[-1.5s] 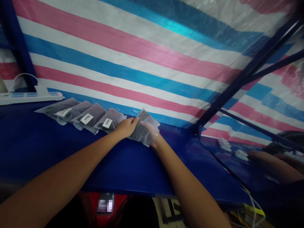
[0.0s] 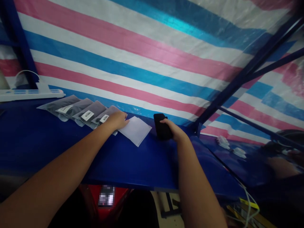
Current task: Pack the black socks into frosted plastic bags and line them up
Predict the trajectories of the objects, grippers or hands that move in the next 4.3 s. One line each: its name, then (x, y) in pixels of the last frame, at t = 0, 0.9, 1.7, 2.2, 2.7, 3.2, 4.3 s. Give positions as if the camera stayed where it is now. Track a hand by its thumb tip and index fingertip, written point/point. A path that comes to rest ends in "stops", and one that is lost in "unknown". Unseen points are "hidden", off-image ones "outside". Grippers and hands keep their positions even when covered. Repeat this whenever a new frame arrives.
folded black socks: (162, 127) (151, 126) (149, 130) stops
frosted plastic bag: (136, 130) (139, 137) (137, 140) stops
left hand: (131, 121)/(128, 120) (143, 131)/(140, 126) unknown
right hand: (161, 122)/(159, 125) (150, 121)/(148, 123) (149, 125)/(144, 128) stops

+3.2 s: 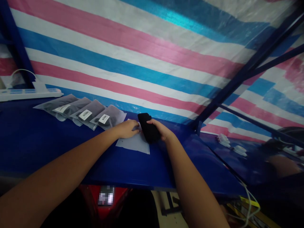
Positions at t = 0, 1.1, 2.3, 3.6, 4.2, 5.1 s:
folded black socks: (149, 128) (149, 128) (149, 129) (154, 118) (152, 118) (147, 132)
frosted plastic bag: (134, 141) (134, 141) (134, 141) (137, 128) (139, 121) (143, 115)
left hand: (141, 131)/(143, 128) (141, 132)/(142, 130) (140, 132)/(141, 131) (151, 136)/(143, 129) (137, 123)/(136, 123) (138, 118)/(137, 119)
right hand: (148, 123)/(145, 125) (148, 123)/(144, 125) (147, 123)/(144, 125) (158, 113)/(152, 113) (154, 114)/(148, 115) (142, 128)/(140, 123)

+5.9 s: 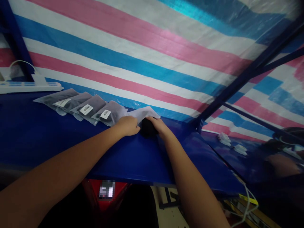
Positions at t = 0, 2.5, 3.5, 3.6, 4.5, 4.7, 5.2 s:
folded black socks: (149, 127) (139, 122) (135, 121) (136, 123) hidden hidden hidden
frosted plastic bag: (143, 114) (142, 121) (139, 121) (140, 123) (146, 132) (147, 136) (144, 141)
left hand: (139, 127)/(134, 129) (142, 112)/(141, 113) (142, 113)/(138, 112) (144, 115)/(139, 113) (149, 118)/(141, 116) (142, 111)/(135, 110) (142, 117)/(140, 121)
right hand: (147, 117)/(146, 115) (140, 117)/(141, 113) (153, 113)/(151, 115) (156, 110)/(153, 114) (154, 114)/(153, 120) (149, 114)/(148, 119) (143, 116)/(139, 120)

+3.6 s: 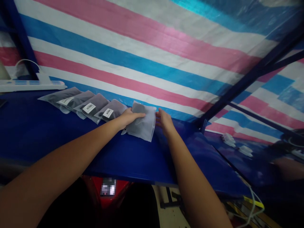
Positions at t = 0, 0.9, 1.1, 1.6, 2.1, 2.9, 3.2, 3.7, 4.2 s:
frosted plastic bag: (142, 122) (148, 131) (149, 135) (147, 140) (144, 141) (140, 129) (139, 128) (143, 129) (145, 129)
left hand: (146, 114)/(142, 112) (151, 117)/(143, 115) (144, 110)/(138, 109) (145, 116)/(142, 120) (144, 115)/(141, 120) (135, 107)/(133, 111) (134, 105)/(133, 109) (140, 109)/(138, 105) (140, 114)/(138, 107)
right hand: (158, 109)/(155, 113) (156, 114)/(155, 119) (151, 113)/(150, 118) (146, 115)/(142, 119) (146, 117)/(145, 122) (156, 128)/(159, 135) (161, 134)/(163, 141) (148, 126)/(150, 131) (149, 123)/(153, 130)

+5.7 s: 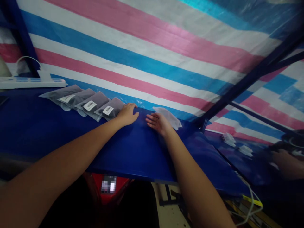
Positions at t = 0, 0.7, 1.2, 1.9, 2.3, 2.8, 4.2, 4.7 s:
frosted plastic bag: (169, 118) (162, 118) (172, 119) (182, 125) (185, 127) stops
labeled frosted bag of black socks: (112, 109) (112, 109) (112, 109) (112, 109) (112, 109) (116, 112) (130, 119) (131, 117)
left hand: (138, 113)/(137, 109) (139, 115)/(138, 111) (138, 115)/(138, 112) (139, 116)/(138, 113) (137, 113)/(137, 110) (124, 109)/(119, 102) (139, 114)/(132, 107) (135, 109)/(129, 107)
right hand: (155, 114)/(152, 115) (166, 118)/(166, 116) (174, 124)/(180, 120) (165, 121)/(165, 120) (164, 120)/(168, 120) (161, 119)/(163, 118) (146, 118)/(145, 121) (132, 123)/(130, 123)

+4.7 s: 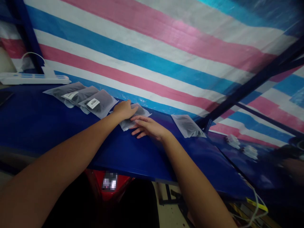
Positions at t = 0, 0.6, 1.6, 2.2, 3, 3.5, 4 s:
labeled frosted bag of black socks: (134, 116) (145, 110) (146, 112) (146, 108) (147, 109) (149, 110) (148, 112)
left hand: (138, 107)/(131, 105) (148, 115)/(149, 114) (142, 111)/(143, 112) (134, 103)/(136, 103) (135, 105)/(136, 105) (141, 111)/(139, 111) (139, 110)/(139, 112)
right hand: (135, 122)/(132, 121) (146, 115)/(146, 114) (147, 112)/(145, 111) (161, 113)/(161, 114) (163, 115)/(162, 113) (164, 115)/(161, 113) (160, 115)/(160, 114)

